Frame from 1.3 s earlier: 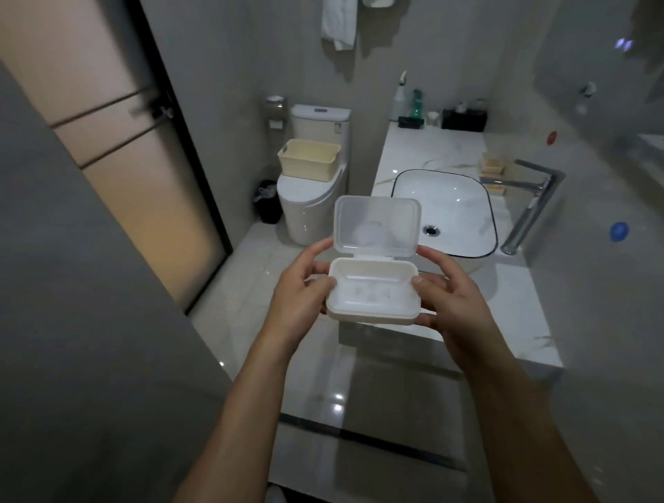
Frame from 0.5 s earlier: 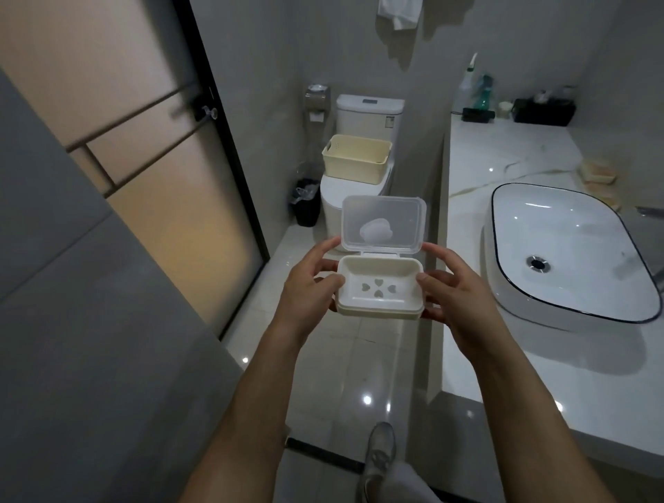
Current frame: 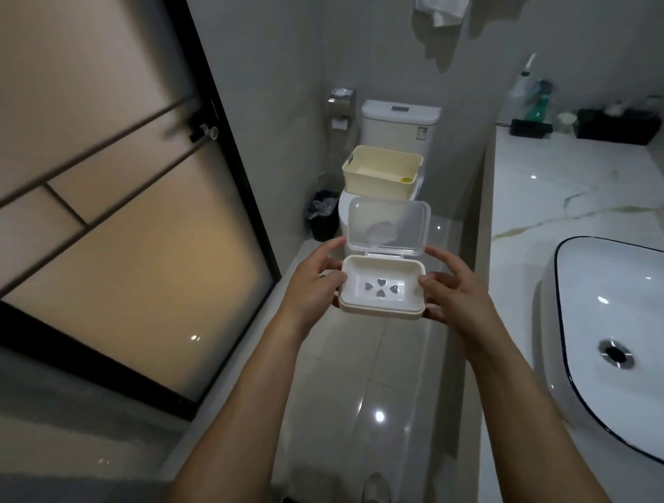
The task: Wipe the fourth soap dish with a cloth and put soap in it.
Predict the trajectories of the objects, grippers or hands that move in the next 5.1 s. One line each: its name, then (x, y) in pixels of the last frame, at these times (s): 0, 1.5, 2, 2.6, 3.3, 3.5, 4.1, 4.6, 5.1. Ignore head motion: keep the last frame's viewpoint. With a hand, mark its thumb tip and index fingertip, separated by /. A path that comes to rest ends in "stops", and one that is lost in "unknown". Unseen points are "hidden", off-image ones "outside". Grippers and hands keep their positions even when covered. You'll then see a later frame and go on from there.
cream soap dish with clear lid and heart-shaped holes: (382, 281) (378, 178) (377, 202) (374, 221) stops
yellow wrapped soap bar: hidden hidden (387, 185) (387, 185) (387, 185) (387, 185) (386, 188) (388, 161) (384, 156)
left hand: (340, 278)/(349, 239) (362, 163)/(369, 152) (365, 188)/(370, 181) (361, 204)/(366, 200) (357, 171)/(361, 170) (376, 157)/(379, 157) (382, 189)/(381, 187) (386, 161)/(385, 164) (380, 156)/(379, 159)
right hand: (420, 276)/(425, 245) (391, 171)/(397, 160) (391, 191)/(393, 186) (384, 212)/(386, 208) (414, 177)/(412, 172) (407, 158)/(405, 158) (392, 186)/(392, 188) (390, 160)/(394, 160) (388, 156)/(389, 154)

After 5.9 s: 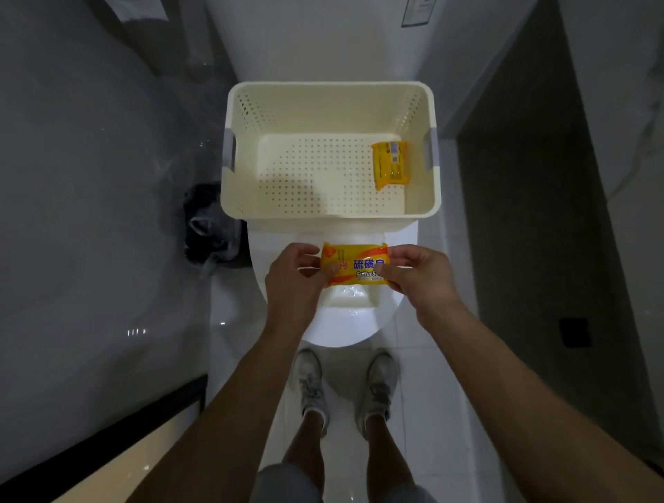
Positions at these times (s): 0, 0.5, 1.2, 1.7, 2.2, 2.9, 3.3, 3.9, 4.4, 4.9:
cream soap dish with clear lid and heart-shaped holes: (350, 294) (350, 294) (350, 294) (354, 289) (355, 292) (424, 268) outside outside hidden outside
yellow wrapped soap bar: (355, 263) (353, 291) (351, 288) (354, 292) (354, 292) (429, 270) outside hidden hidden outside
left hand: (337, 265)/(322, 254) (335, 294)/(331, 286) (336, 293)/(327, 288) (326, 256)/(323, 238) (326, 287)/(321, 281) (405, 258)/(393, 249) (637, 180)/outside unknown
right hand: (375, 270)/(383, 257) (370, 291)/(373, 283) (372, 287)/(378, 283) (398, 279)/(388, 248) (393, 306)/(389, 295) (458, 287)/(474, 280) outside unknown

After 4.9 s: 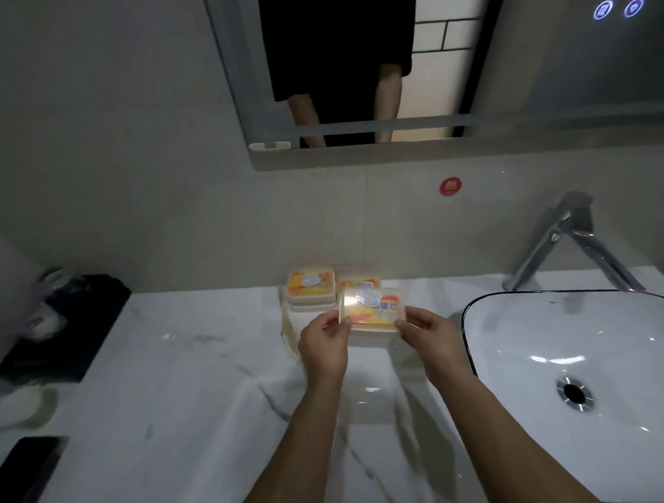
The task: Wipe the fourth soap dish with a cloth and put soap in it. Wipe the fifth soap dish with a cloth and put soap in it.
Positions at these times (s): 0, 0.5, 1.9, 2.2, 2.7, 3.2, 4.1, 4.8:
cream soap dish with clear lid and heart-shaped holes: (371, 310) (365, 287) (359, 279) (359, 280) (356, 281) (356, 281) (356, 281) hidden
yellow wrapped soap bar: (371, 308) (365, 285) (359, 278) (359, 279) (357, 279) (357, 279) (357, 279) hidden
left hand: (348, 318)/(342, 312) (348, 295)/(344, 296) (351, 300)/(339, 293) (350, 300)/(338, 292) (345, 306)/(335, 292) (341, 314)/(331, 290) (574, 376)/(550, 326) outside
right hand: (399, 324)/(397, 311) (385, 299)/(388, 293) (378, 298)/(380, 284) (375, 296)/(382, 282) (377, 294)/(386, 278) (394, 305)/(409, 284) outside unknown

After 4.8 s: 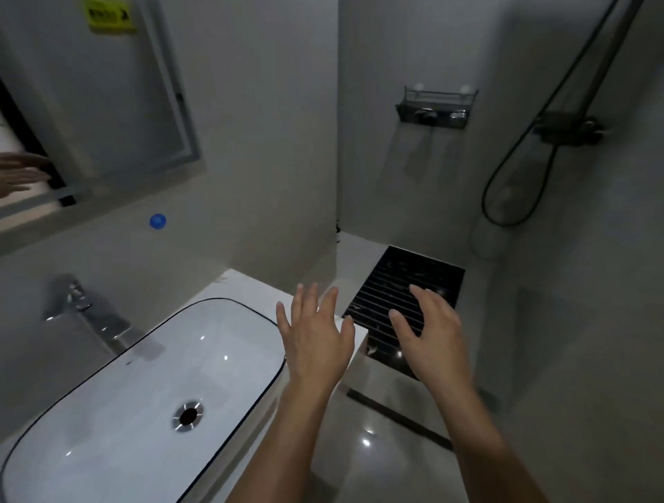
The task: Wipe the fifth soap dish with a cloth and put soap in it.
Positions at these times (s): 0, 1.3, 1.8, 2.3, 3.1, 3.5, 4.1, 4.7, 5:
cream soap dish with clear lid and smiley holes: (458, 118) (458, 118) (458, 118) (458, 118) (458, 118) (458, 118) (458, 116) (451, 103) (455, 103)
left hand: (346, 312)/(332, 282) (443, 184)/(434, 170) (448, 157)/(441, 146) (431, 122)/(427, 113) (441, 99)/(440, 95) (455, 111)/(452, 112) (457, 113)/(455, 116) (448, 98)/(446, 96) (437, 106)/(439, 106)
right hand: (394, 310)/(413, 284) (467, 181)/(481, 172) (470, 153)/(480, 147) (450, 124)/(460, 120) (463, 102)/(467, 98) (464, 111)/(466, 105) (464, 114)/(462, 109) (459, 96)/(456, 104) (459, 101)/(459, 104)

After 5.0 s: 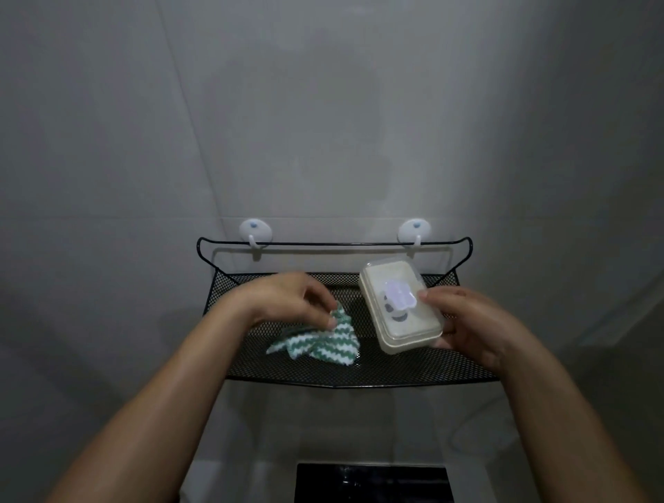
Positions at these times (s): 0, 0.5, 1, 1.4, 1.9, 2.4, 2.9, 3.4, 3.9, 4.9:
cream soap dish with clear lid and smiley holes: (400, 305) (388, 303) (391, 281) (391, 281) (369, 322) (372, 312) (374, 259) (382, 291) (390, 282) (382, 275)
green and white zigzag cloth: (324, 340) (326, 289) (359, 292) (368, 304) (365, 292) (350, 279) (363, 297) (336, 299) (349, 283) (349, 263)
left hand: (337, 325)/(339, 307) (318, 262)/(321, 260) (359, 283)/(354, 266) (361, 283)/(353, 265) (381, 270)/(394, 255) (348, 258)/(344, 249) (353, 283)/(335, 281) (340, 279)/(337, 262) (338, 265)/(338, 244) (332, 264)/(325, 241)
right hand: (414, 299)/(411, 301) (405, 302)/(394, 297) (409, 282)/(396, 277) (400, 282)/(391, 281) (379, 310)/(369, 302) (384, 298)/(372, 287) (382, 276)/(384, 271) (396, 281)/(382, 281) (407, 273)/(397, 274) (393, 273)/(382, 279)

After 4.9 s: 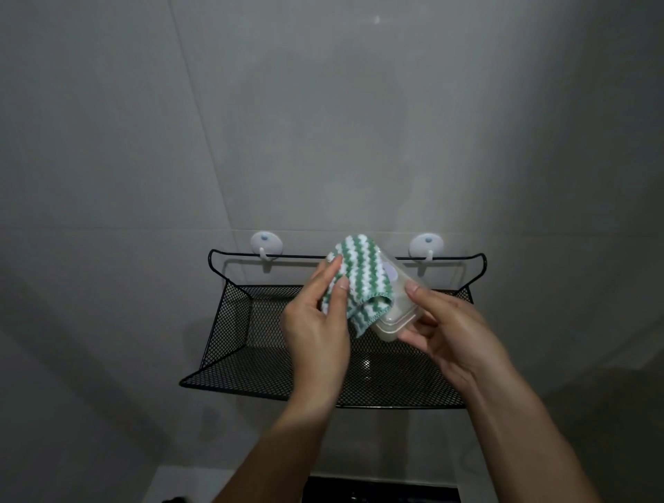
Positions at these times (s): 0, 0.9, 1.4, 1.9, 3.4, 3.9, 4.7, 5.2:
cream soap dish with clear lid and smiley holes: (392, 292) (399, 286) (386, 301) (397, 278) (385, 279) (387, 289) (407, 272) (413, 269)
green and white zigzag cloth: (359, 280) (359, 343) (340, 347) (340, 347) (361, 253) (392, 254) (351, 362) (385, 369)
left hand: (341, 280)/(335, 256) (347, 336)/(355, 328) (345, 303)/(344, 259) (369, 300)/(363, 307) (360, 261)/(362, 241) (389, 260)/(391, 243) (390, 299)/(376, 299) (403, 315)/(412, 309)
right hand: (404, 291)/(393, 295) (427, 285)/(417, 291) (422, 284)/(404, 294) (409, 294)/(404, 278) (389, 295)/(397, 270) (393, 303)/(396, 277) (410, 288)/(424, 260) (412, 289)/(428, 268)

